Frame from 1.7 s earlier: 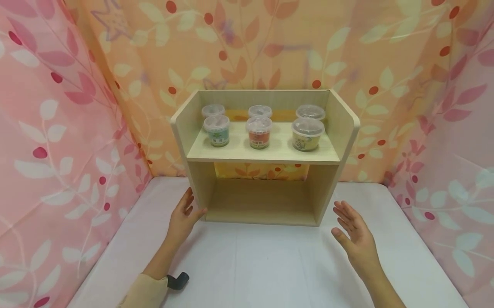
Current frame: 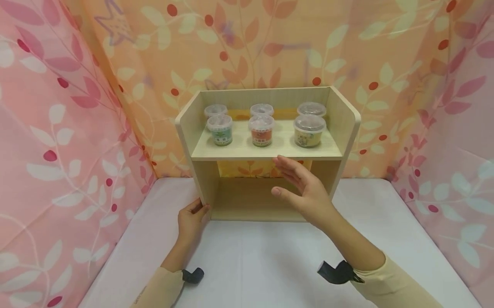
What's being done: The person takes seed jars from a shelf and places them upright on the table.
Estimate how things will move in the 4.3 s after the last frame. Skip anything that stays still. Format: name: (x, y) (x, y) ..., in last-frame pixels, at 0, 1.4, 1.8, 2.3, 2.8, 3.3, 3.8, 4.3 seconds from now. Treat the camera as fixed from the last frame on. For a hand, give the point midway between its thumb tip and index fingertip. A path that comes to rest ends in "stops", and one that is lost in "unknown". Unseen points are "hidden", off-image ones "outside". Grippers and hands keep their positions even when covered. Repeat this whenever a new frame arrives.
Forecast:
seed jar with green label: (221, 130) (221, 130) (220, 130) (215, 137) (213, 162) (221, 185) (229, 202) (230, 213)
right hand: (275, 176) (217, 121) (217, 120) (213, 127) (210, 157) (217, 181) (226, 199) (227, 212)

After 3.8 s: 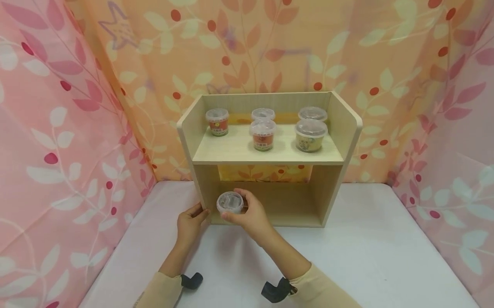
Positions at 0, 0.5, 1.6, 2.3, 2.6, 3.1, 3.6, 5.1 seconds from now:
seed jar with green label: (230, 205) (230, 217) (227, 226) stops
right hand: (227, 203) (227, 216) (226, 225) (228, 215) (225, 208) (220, 174) (217, 124) (214, 114)

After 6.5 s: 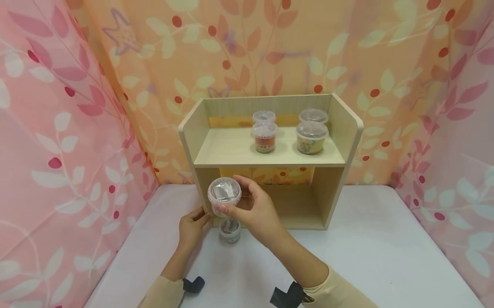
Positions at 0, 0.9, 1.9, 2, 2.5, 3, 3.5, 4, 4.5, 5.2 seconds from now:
seed jar with red label: (225, 196) (229, 243) (226, 260) stops
seed jar with orange-red label: (265, 137) (265, 137) (265, 137) (265, 137) (265, 137) (265, 137) (265, 137) (265, 138) (264, 138) (266, 149)
right hand: (226, 192) (227, 243) (225, 260) (225, 260) (235, 239) (271, 172) (271, 135) (265, 126) (264, 126) (264, 140)

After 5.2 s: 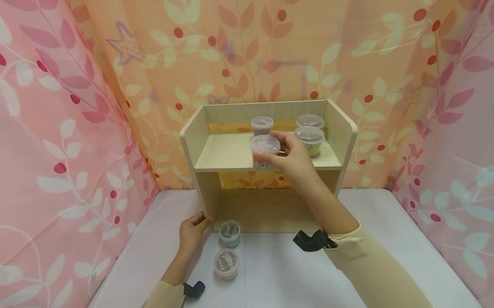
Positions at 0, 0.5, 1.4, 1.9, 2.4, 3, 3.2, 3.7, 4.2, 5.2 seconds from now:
seed jar with orange-red label: (265, 152) (265, 179) (264, 211) (266, 220) (264, 229) (265, 232) stops
right hand: (262, 143) (264, 173) (263, 209) (265, 218) (263, 228) (264, 230) (262, 232) (262, 232) (263, 220) (265, 138)

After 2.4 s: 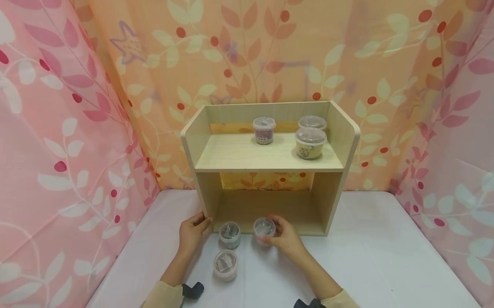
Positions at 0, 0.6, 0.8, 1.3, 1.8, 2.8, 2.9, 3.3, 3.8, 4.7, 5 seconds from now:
seed jar with purple label: (264, 130) (264, 130) (264, 130) (264, 130) (264, 130) (264, 130) (264, 130) (264, 130) (263, 130) (261, 132) (257, 137)
right hand: (264, 230) (264, 232) (263, 233) (262, 234) (263, 222) (267, 139) (267, 133) (267, 120) (265, 119) (260, 123) (257, 127)

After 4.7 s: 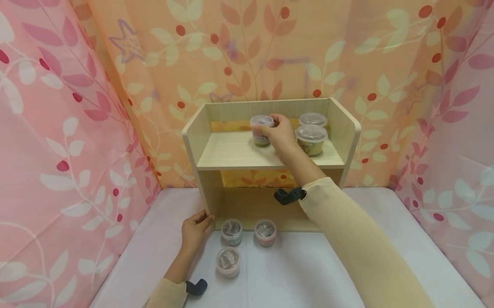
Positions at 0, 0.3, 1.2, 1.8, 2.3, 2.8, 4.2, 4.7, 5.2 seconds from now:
seed jar with purple label: (262, 130) (259, 135) (270, 173) (273, 205) (271, 229) (267, 245) (266, 257) stops
right hand: (261, 120) (258, 125) (271, 168) (273, 202) (270, 226) (265, 244) (267, 255) (304, 196) (327, 145)

